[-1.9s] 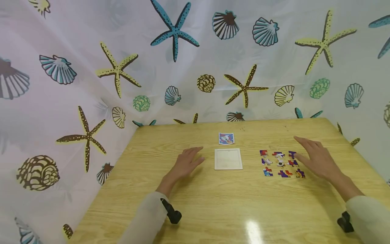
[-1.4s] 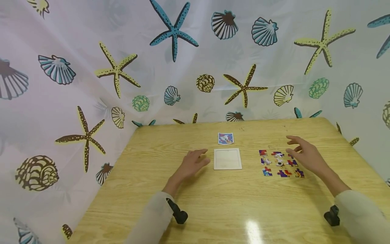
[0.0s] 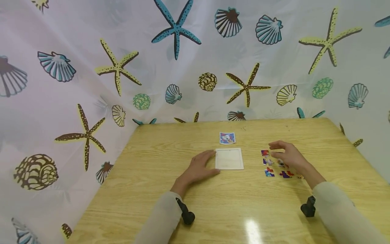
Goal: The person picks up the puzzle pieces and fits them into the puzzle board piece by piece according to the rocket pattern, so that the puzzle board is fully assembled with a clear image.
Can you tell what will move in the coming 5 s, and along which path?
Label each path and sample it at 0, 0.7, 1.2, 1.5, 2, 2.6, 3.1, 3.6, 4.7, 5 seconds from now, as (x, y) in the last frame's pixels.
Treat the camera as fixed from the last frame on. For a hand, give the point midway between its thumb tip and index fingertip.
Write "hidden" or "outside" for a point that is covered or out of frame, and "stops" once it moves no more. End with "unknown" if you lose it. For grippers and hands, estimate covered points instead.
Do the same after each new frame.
red and dark blue puzzle piece: (265, 152) (265, 152) (265, 152) (265, 153) (265, 152) (264, 152) (262, 149) (255, 147) (236, 151) (232, 153)
right hand: (252, 146) (249, 148) (249, 149) (249, 149) (249, 150) (248, 150) (246, 148) (240, 146) (223, 149) (220, 150)

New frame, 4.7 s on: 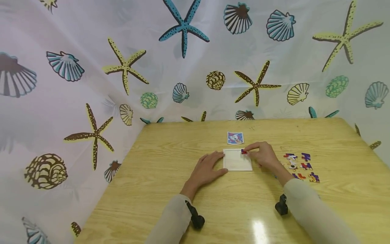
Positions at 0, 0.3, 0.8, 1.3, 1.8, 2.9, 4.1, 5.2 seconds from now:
red and dark blue puzzle piece: (244, 152) (240, 153) (235, 155) (231, 156) (228, 154) stops
right hand: (231, 149) (228, 150) (223, 152) (219, 152) (217, 151) (218, 146) (235, 146) (262, 146)

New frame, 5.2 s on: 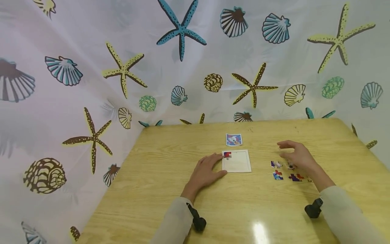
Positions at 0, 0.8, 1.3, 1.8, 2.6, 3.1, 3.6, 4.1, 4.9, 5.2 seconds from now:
red, white and blue puzzle piece: (288, 157) (288, 157) (287, 157) (288, 156) (278, 155) (271, 154) (262, 154) (256, 154) (244, 154) (241, 154)
right hand: (260, 146) (270, 152) (269, 153) (269, 154) (261, 153) (254, 152) (247, 152) (241, 151) (230, 151) (228, 151)

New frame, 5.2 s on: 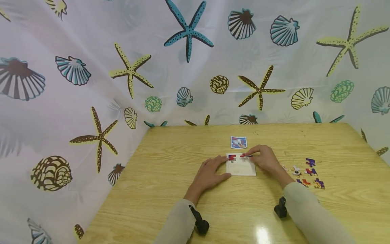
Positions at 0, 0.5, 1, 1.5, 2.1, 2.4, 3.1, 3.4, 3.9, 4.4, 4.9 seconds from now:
right hand: (233, 153) (228, 154) (227, 154) (227, 154) (231, 149) (234, 148) (240, 149) (243, 150) (248, 150) (256, 151) (269, 151)

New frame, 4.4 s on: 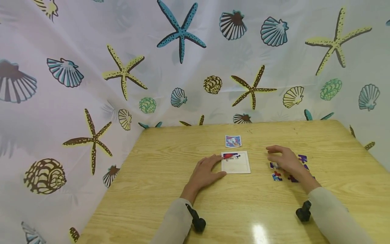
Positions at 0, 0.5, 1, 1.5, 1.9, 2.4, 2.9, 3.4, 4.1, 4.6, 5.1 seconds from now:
dark blue and purple puzzle piece: (303, 159) (303, 159) (303, 159) (303, 159) (303, 157) (302, 156) (286, 151) (272, 152) (255, 154) (246, 154) (244, 156)
right hand: (250, 149) (262, 149) (271, 150) (280, 152) (283, 153) (281, 153) (268, 149) (255, 149) (239, 150) (233, 150) (230, 152)

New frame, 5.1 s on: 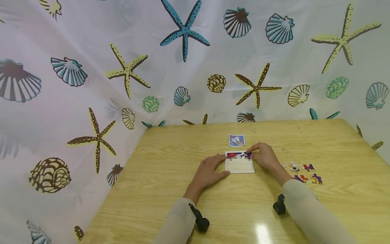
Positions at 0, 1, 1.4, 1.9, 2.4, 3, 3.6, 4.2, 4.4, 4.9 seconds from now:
right hand: (234, 151) (232, 152) (231, 152) (239, 148) (246, 150) (254, 154) (260, 159) stops

